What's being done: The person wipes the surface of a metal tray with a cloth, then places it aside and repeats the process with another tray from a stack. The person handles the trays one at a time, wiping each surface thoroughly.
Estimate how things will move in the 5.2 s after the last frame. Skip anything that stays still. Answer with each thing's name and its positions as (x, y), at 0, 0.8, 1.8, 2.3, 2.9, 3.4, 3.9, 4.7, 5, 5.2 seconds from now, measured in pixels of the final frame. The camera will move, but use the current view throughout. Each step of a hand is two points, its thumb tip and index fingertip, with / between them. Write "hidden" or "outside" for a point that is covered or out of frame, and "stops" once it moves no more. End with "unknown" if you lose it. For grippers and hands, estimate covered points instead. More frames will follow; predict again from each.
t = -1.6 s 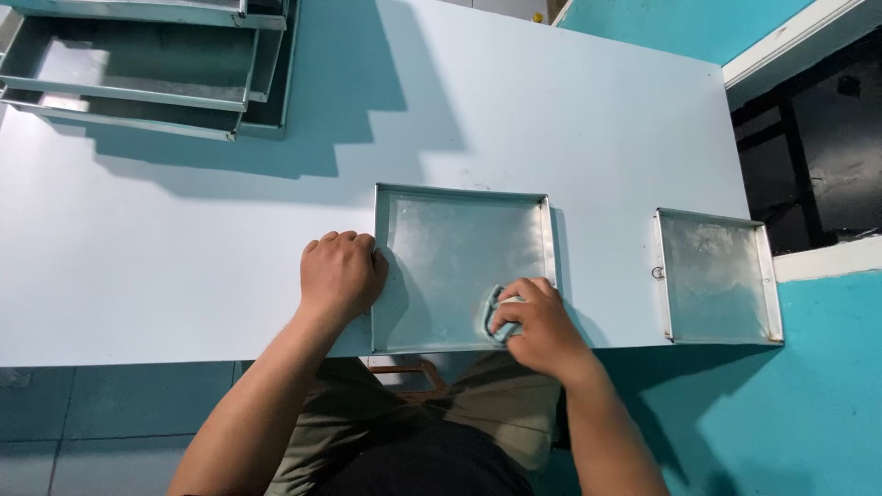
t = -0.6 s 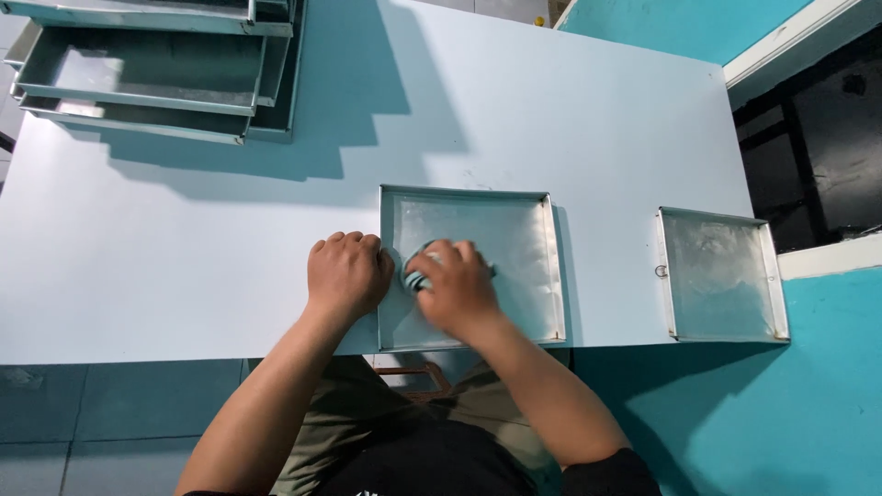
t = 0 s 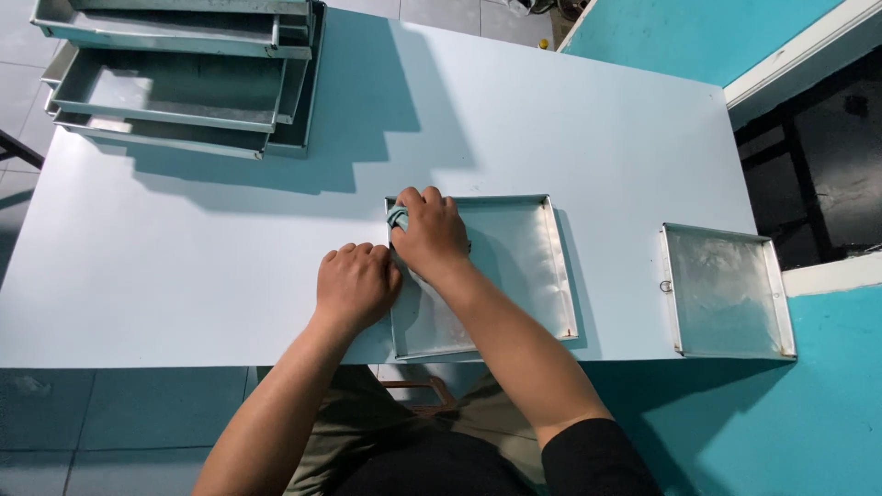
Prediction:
square metal tray: (478, 276) (482, 274) (482, 278) (477, 279) (480, 279) (480, 278) (478, 278) (470, 272) (501, 232) (474, 271)
light blue cloth: (405, 220) (413, 289) (528, 300) (530, 302) (508, 213) (488, 287) (498, 271) (580, 321) (598, 325) (608, 356)
left hand: (395, 263)/(379, 267) (414, 361)/(379, 273) (414, 372)/(397, 305) (497, 358)/(493, 351) (510, 349)/(491, 351) (489, 352)/(483, 351) (486, 355)/(481, 350) (382, 265)/(379, 244) (372, 242)/(370, 231) (372, 276)/(368, 245)
right hand: (402, 232)/(403, 209) (412, 302)/(405, 281) (529, 317)/(523, 298) (515, 317)/(524, 294) (502, 211)/(513, 202) (482, 301)/(484, 280) (496, 280)/(502, 256) (580, 298)/(558, 266) (614, 295)/(594, 251) (600, 309)/(572, 268)

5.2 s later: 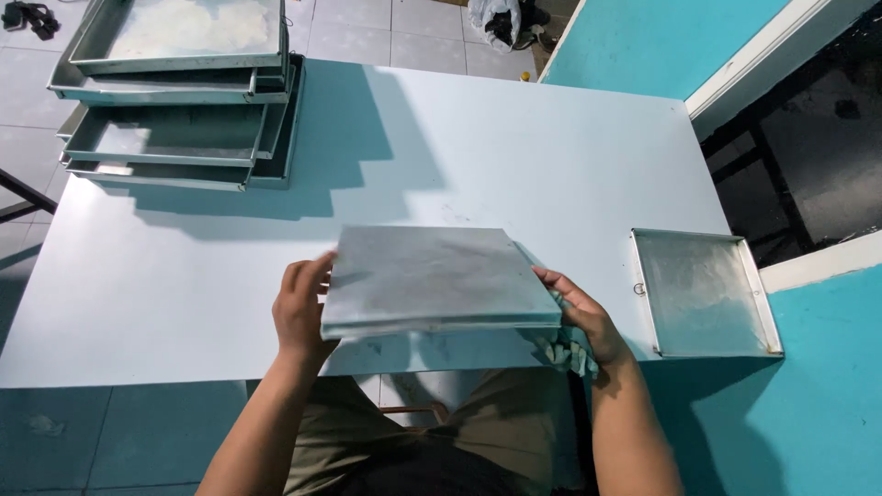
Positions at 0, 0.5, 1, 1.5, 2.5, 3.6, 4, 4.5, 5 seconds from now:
light blue cloth: (568, 353) (583, 367) (573, 342) (485, 307) (477, 323) (489, 264) (493, 236) (493, 309) (472, 250)
left hand: (340, 288)/(333, 258) (339, 309)/(358, 286) (390, 331)/(399, 300) (443, 356)/(457, 327) (435, 349)/(451, 323) stops
right hand: (555, 307)/(531, 272) (577, 360)/(552, 335) (573, 339)/(574, 301) (476, 316)/(485, 296) (479, 336)/(475, 316) (484, 268)/(485, 253) (487, 230)/(494, 213) (491, 315)/(497, 295) (466, 257)/(469, 241)

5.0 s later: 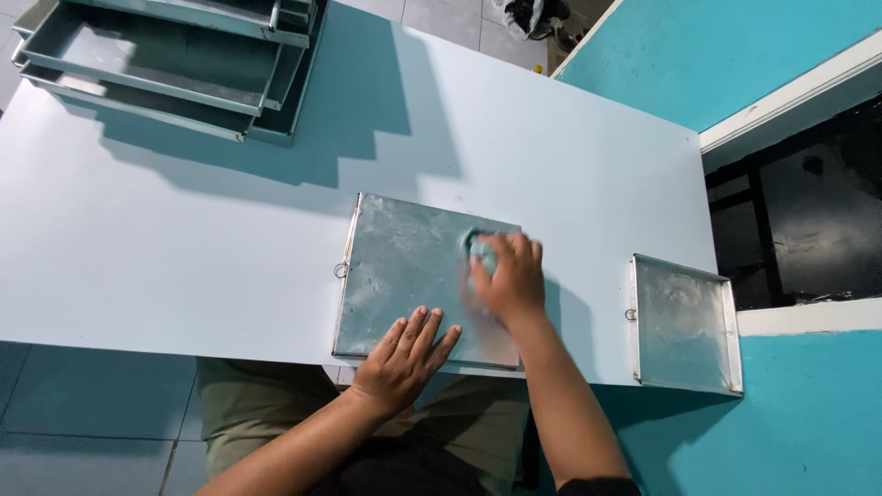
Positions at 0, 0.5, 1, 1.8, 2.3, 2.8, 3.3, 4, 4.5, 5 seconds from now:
light blue cloth: (484, 254) (482, 293) (481, 263) (491, 225) (472, 307) (441, 325) (461, 242) (469, 230) (463, 210) (371, 244)
left hand: (431, 351)/(458, 332) (433, 354)/(458, 331) (434, 351)/(460, 330) (436, 350)/(461, 329) (422, 398)/(450, 329) (396, 349)/(417, 320) (398, 348)/(419, 319) (398, 347)/(418, 320) (398, 349)/(418, 322) (412, 370)/(416, 323)
right hand: (477, 260)/(482, 243) (482, 303)/(488, 289) (477, 272)/(482, 254) (487, 233)/(496, 218) (467, 320)/(472, 299) (441, 342)/(433, 323) (458, 253)/(460, 238) (461, 240)/(467, 224) (457, 210)/(469, 193) (378, 260)/(362, 234)

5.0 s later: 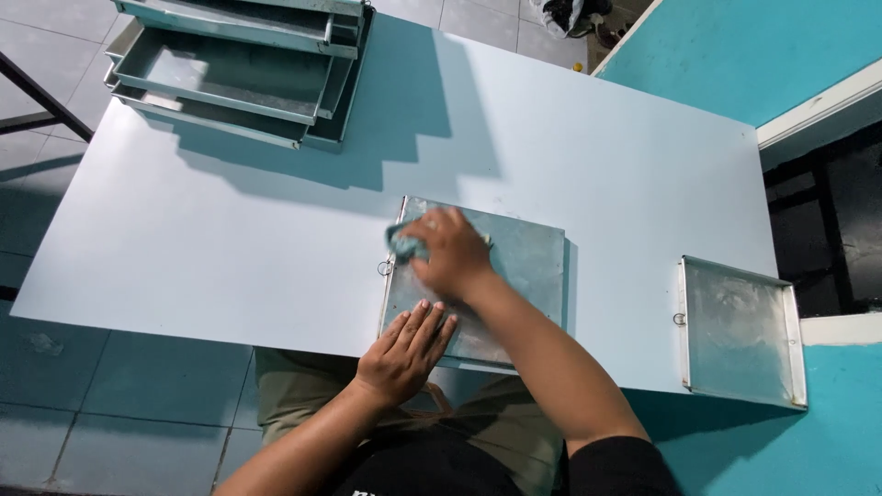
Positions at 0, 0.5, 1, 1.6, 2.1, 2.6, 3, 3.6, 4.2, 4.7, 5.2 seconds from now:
light blue cloth: (411, 244) (400, 253) (407, 209) (410, 205) (536, 223) (518, 254) (475, 305) (495, 297) (480, 313) (540, 303) (538, 302)
left hand: (450, 366)/(454, 320) (441, 345)/(450, 329) (441, 349)/(458, 321) (452, 364)/(459, 321) (437, 344)/(458, 319) (437, 347)/(459, 322) (437, 348)/(459, 320) (444, 354)/(459, 319) (438, 347)/(460, 319) (461, 382)/(460, 326) (374, 281)/(373, 258)
right hand: (417, 259)/(403, 234) (407, 276)/(397, 252) (403, 221)/(410, 204) (405, 222)/(413, 199) (532, 234)/(539, 217) (518, 269)/(515, 251) (471, 317)/(474, 295) (491, 305)/(490, 291) (480, 331)/(474, 310) (531, 317)/(537, 295) (532, 319)/(536, 299)

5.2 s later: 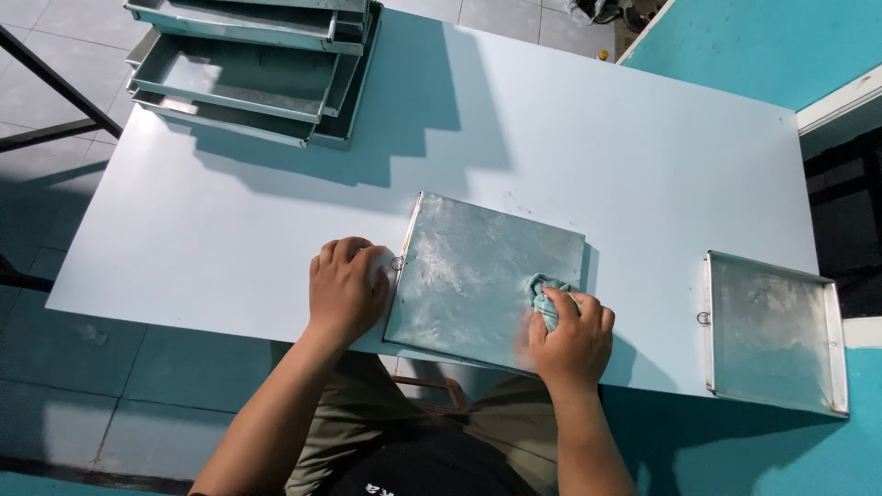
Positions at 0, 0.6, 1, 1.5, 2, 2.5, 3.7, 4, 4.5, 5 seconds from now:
light blue cloth: (549, 299) (549, 300) (549, 300) (446, 307) (529, 329) (450, 325) (519, 298) (441, 307) (512, 279) (547, 286)
left hand: (382, 276)/(382, 253) (392, 271)/(388, 266) (407, 264)/(395, 269) (411, 266)/(398, 257) (411, 269)/(416, 242) stops
right hand: (542, 316)/(547, 295) (543, 315)/(546, 296) (542, 317)/(546, 297) (428, 326)/(435, 307) (524, 348)/(523, 327) (444, 346)/(439, 329) (505, 310)/(511, 296) (428, 328)/(424, 308) (503, 293)/(510, 274) (540, 298)/(549, 276)

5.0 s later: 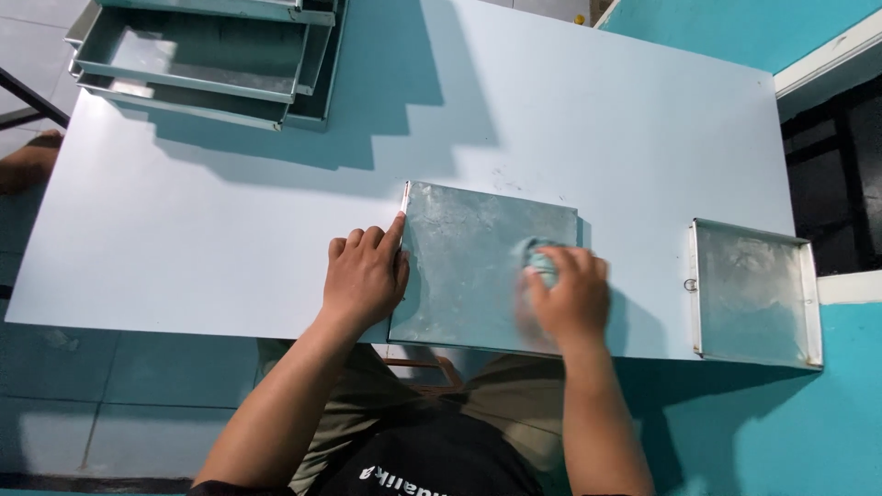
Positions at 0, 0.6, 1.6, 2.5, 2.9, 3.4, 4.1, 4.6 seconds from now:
light blue cloth: (540, 263) (480, 285) (550, 238) (493, 200) (457, 203) (448, 180) (527, 192) (524, 257)
right hand: (533, 276)/(542, 253) (470, 302)/(473, 278) (541, 246)/(557, 226) (483, 221)/(493, 196) (459, 230)/(453, 196) (439, 201)/(446, 177) (515, 213)/(531, 186) (520, 281)/(525, 251)

